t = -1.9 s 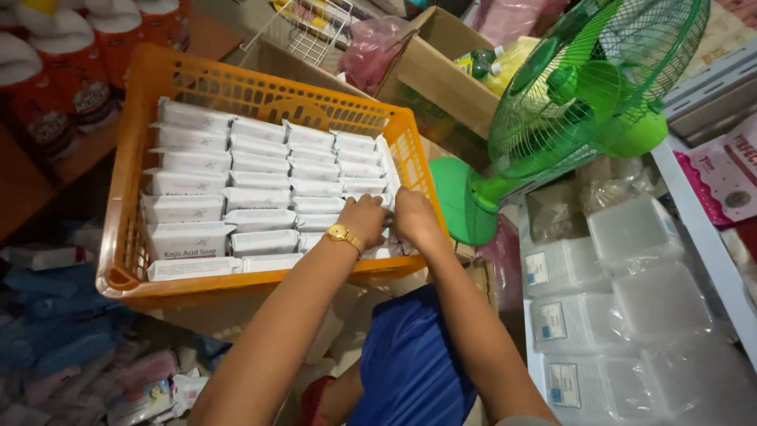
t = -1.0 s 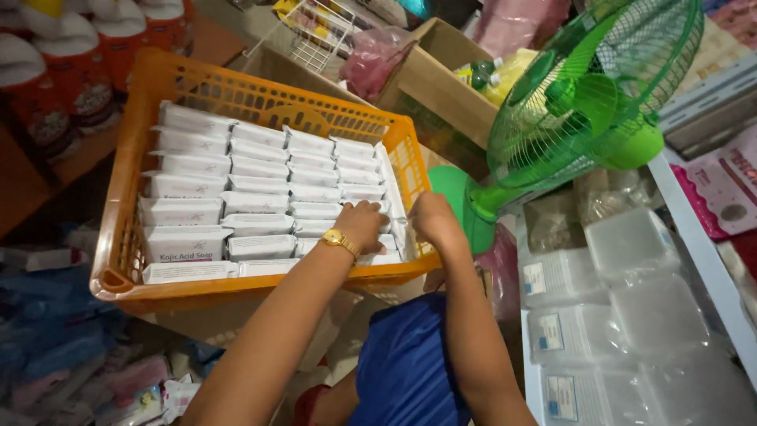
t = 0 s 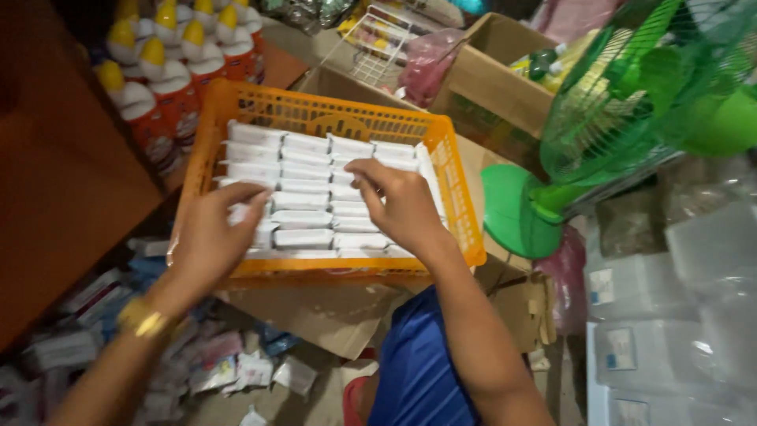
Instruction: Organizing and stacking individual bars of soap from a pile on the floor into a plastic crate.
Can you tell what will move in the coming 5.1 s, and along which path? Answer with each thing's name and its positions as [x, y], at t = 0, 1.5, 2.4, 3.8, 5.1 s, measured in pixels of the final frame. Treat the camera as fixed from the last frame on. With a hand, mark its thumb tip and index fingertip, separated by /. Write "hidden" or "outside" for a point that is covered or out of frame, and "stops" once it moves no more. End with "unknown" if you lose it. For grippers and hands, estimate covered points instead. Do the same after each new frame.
white and pink wrapped soap bar: hidden [100, 318] [30, 305] [293, 128] [284, 133]
left hand: [265, 200]/[263, 191] [128, 339]/[111, 321] [30, 296]/[39, 308] [277, 143]/[265, 130] [266, 140]/[254, 117]
right hand: [357, 181]/[350, 170] [126, 316]/[123, 306] [58, 317]/[38, 253] [298, 145]/[297, 133] [294, 144]/[300, 134]

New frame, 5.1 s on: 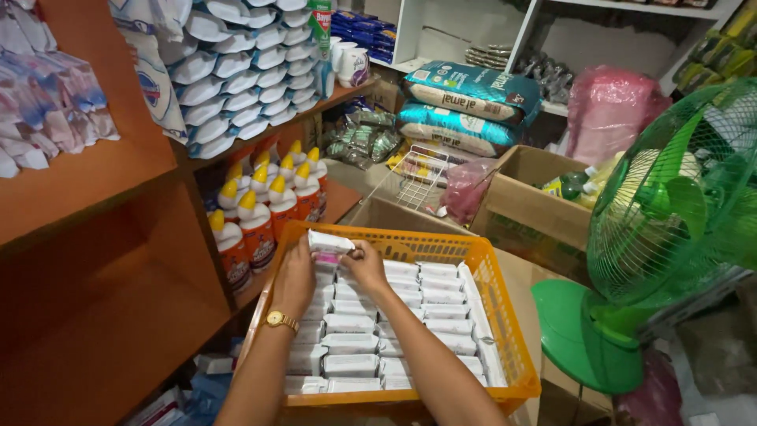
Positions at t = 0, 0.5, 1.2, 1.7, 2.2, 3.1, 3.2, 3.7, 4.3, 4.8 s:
white and pink wrapped soap bar: [330, 247] [326, 254] [321, 255] [318, 256] [320, 257] [317, 253] stops
left hand: [313, 255]/[305, 237] [301, 268]/[304, 243] [307, 272]/[317, 243] [302, 273]/[315, 246] [304, 275]/[310, 244] [305, 288]/[308, 289] [310, 293]/[309, 293] [310, 296]/[313, 283] [300, 289]/[304, 283] [300, 289]/[304, 284]
right hand: [339, 256]/[345, 247] [334, 256]/[346, 249] [343, 266]/[338, 259] [340, 275]/[332, 265] [343, 262]/[334, 241] [330, 261]/[340, 240] [327, 266]/[337, 243] [333, 265]/[338, 241] [335, 272]/[336, 239] [346, 265]/[336, 241]

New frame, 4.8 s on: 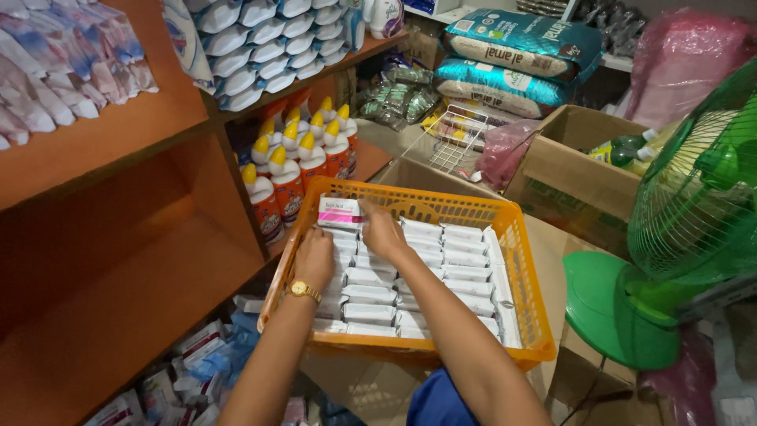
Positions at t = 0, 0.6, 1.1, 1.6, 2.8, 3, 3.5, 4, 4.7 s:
white and pink wrapped soap bar: hidden hidden [210, 340] [210, 340] [178, 339] [162, 329] [274, 243] [338, 218] [333, 225]
left hand: [325, 247]/[328, 243] [216, 290]/[221, 280] [180, 344]/[183, 334] [222, 362]/[214, 352] [162, 352]/[166, 337] [155, 340]/[166, 322] [249, 255]/[248, 228] [306, 237]/[307, 211] [310, 248]/[317, 226]
right hand: [370, 225]/[360, 200] [306, 255]/[295, 240] [186, 365]/[171, 359] [243, 342]/[239, 336] [205, 345]/[206, 346] [178, 340]/[188, 330] [287, 258]/[290, 236] [350, 221]/[354, 204] [343, 228]/[347, 213]

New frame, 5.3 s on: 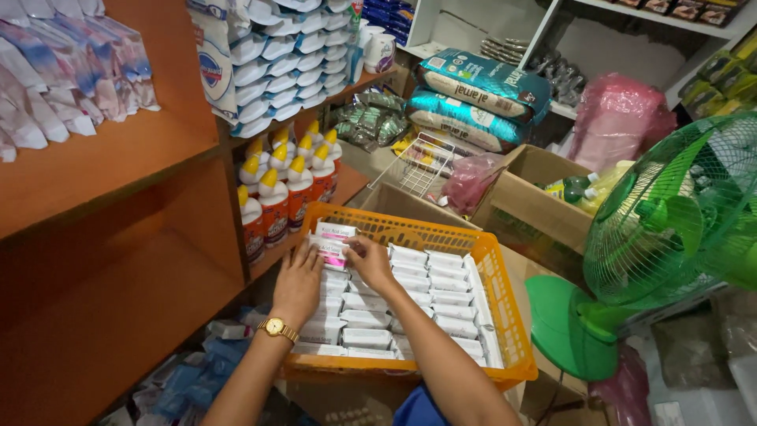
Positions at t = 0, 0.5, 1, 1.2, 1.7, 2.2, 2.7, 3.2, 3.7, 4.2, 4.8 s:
white and pink wrapped soap bar: [219, 328] [219, 328] [219, 328] [219, 328] [219, 328] [219, 328] [219, 328] [221, 329] [224, 331] [157, 331] [241, 270]
left hand: [314, 275]/[318, 255] [313, 277]/[318, 261] [313, 279]/[320, 262] [313, 281]/[318, 265] [315, 279]/[314, 269] [293, 281]/[299, 273] [178, 327]/[177, 331] [244, 320]/[250, 325] [234, 325]/[237, 324] [150, 319]/[163, 318] [214, 276]/[219, 257]
right hand: [345, 249]/[345, 243] [344, 251]/[345, 245] [350, 249]/[350, 245] [348, 254]/[351, 244] [341, 267]/[342, 243] [336, 264]/[334, 242] [192, 382]/[180, 369] [196, 353]/[206, 332] [217, 349]/[229, 325] [158, 359]/[169, 322] [246, 276]/[255, 258]

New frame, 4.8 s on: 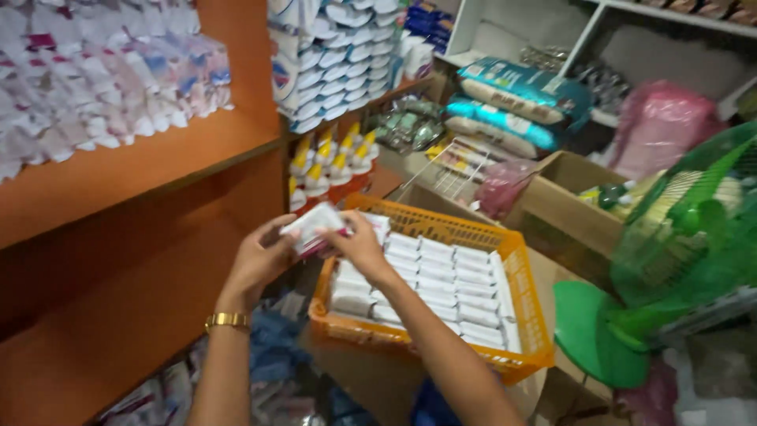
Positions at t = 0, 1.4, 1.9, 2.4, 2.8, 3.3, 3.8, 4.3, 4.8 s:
white and pink wrapped soap bar: [316, 230] [378, 245] stops
right hand: [319, 234]/[324, 224] [376, 247]/[378, 231] [378, 245]/[381, 225] [376, 250]/[378, 230] [382, 251]/[383, 228] [384, 247]/[383, 229] [385, 249]/[387, 233] stops

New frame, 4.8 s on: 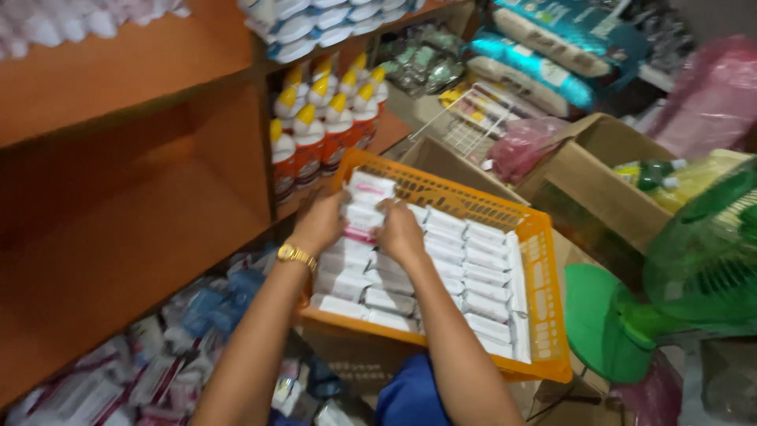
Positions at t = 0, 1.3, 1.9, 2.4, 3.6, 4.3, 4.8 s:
white and pink wrapped soap bar: [361, 222] [338, 221] stops
white and pink wrapped soap bar: hidden [154, 373] [153, 373] [125, 382] [316, 210] [338, 236] [335, 237]
left hand: [345, 220]/[348, 201] [148, 394]/[145, 398] [156, 388]/[153, 387] [143, 393]/[136, 384] [294, 202]/[296, 181] [313, 222]/[318, 208] [312, 219]/[319, 209]
right hand: [373, 233]/[380, 208] [173, 359]/[162, 350] [180, 367]/[166, 345] [140, 373]/[121, 358] [326, 217]/[336, 194] [347, 237]/[352, 225] [344, 231]/[352, 222]

